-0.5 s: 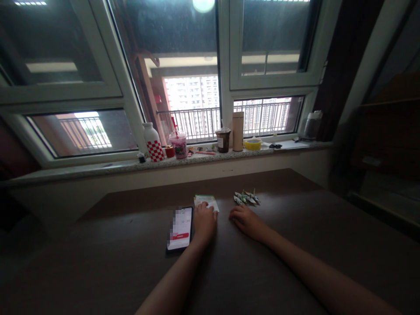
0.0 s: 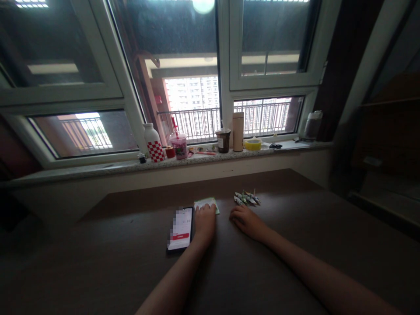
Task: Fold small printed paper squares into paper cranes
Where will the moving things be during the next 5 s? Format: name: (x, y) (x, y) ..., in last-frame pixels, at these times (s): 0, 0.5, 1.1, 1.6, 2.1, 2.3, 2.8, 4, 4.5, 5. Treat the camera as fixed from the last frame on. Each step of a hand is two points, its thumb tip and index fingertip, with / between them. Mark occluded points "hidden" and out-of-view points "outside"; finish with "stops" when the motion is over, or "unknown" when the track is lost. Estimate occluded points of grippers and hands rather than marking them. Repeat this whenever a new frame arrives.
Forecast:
printed paper square: (208, 205) (210, 201) (222, 210) (226, 213) (227, 221) stops
left hand: (210, 211)/(214, 209) (212, 207)/(215, 204) (223, 214)/(224, 217) (215, 212)/(214, 214) (219, 212)/(221, 209) (228, 223)/(226, 224) (222, 220)/(219, 224) (227, 224)/(227, 224) (222, 221)/(224, 219) (224, 222)/(225, 219)
right hand: (234, 219)/(230, 222) (234, 219)/(230, 221) (233, 219)/(226, 219) (231, 222)/(227, 218) (232, 232)/(228, 224) (232, 234)/(227, 223) (233, 220)/(233, 223) stops

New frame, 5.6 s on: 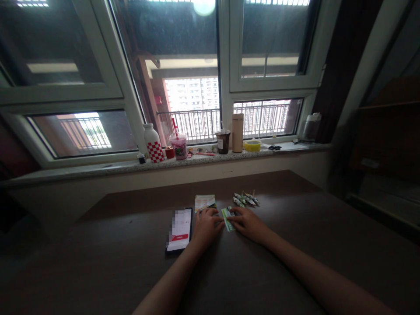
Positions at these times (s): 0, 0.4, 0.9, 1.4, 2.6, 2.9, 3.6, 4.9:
right hand: (233, 223)/(226, 220) (233, 223)/(226, 220) (232, 223)/(226, 220) (232, 224)/(226, 221) (234, 214)/(232, 214) (235, 218)/(232, 215) (238, 227)/(232, 214) (235, 213)/(232, 209)

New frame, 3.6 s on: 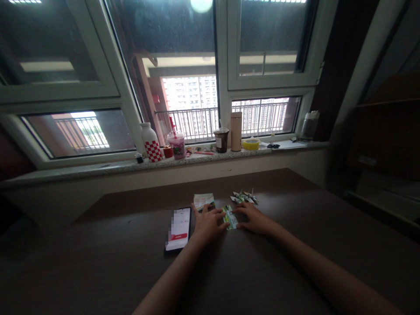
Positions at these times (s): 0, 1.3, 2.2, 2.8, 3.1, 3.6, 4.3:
right hand: (237, 226)/(231, 212) (234, 212)/(230, 207) (237, 222)/(231, 213) (237, 220)/(234, 218) (236, 215)/(233, 215) (234, 211)/(231, 209) (233, 211)/(231, 209)

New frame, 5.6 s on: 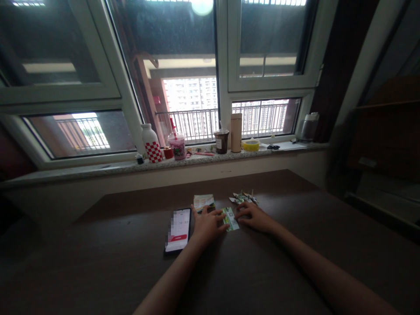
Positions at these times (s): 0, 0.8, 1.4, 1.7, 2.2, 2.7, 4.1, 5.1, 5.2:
right hand: (238, 220)/(235, 217) (234, 212)/(231, 207) (234, 213)/(232, 209) (235, 218)/(233, 211) (240, 229)/(234, 214) (238, 219)/(236, 219) (234, 212)/(231, 209) (240, 230)/(233, 214) (239, 227)/(233, 214)

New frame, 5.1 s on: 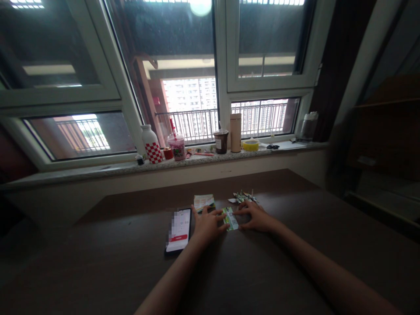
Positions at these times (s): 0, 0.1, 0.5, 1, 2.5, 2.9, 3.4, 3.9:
right hand: (240, 230)/(233, 214) (239, 227)/(233, 214) (237, 217)/(234, 217) (234, 211)/(230, 208) (239, 227)/(232, 214) (238, 223)/(234, 215) (236, 214)/(232, 212) (234, 212)/(230, 207)

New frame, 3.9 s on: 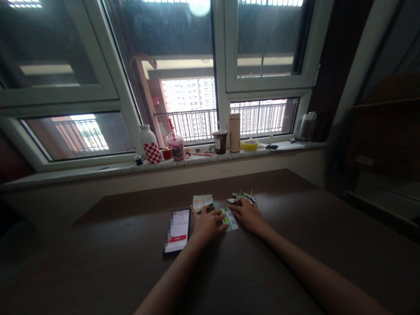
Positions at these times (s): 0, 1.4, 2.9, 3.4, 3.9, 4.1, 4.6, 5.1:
left hand: (228, 225)/(227, 216) (227, 225)/(227, 216) (224, 224)/(225, 220) (220, 220)/(223, 214) (223, 219)/(218, 202) (223, 219)/(215, 199) (224, 223)/(229, 221) (228, 232)/(225, 222)
right hand: (233, 212)/(229, 207) (238, 229)/(231, 215) (233, 227)/(229, 223) (235, 219)/(232, 219) (232, 216)/(236, 222) (234, 213)/(237, 218) (241, 215)/(234, 207) (237, 226)/(231, 219)

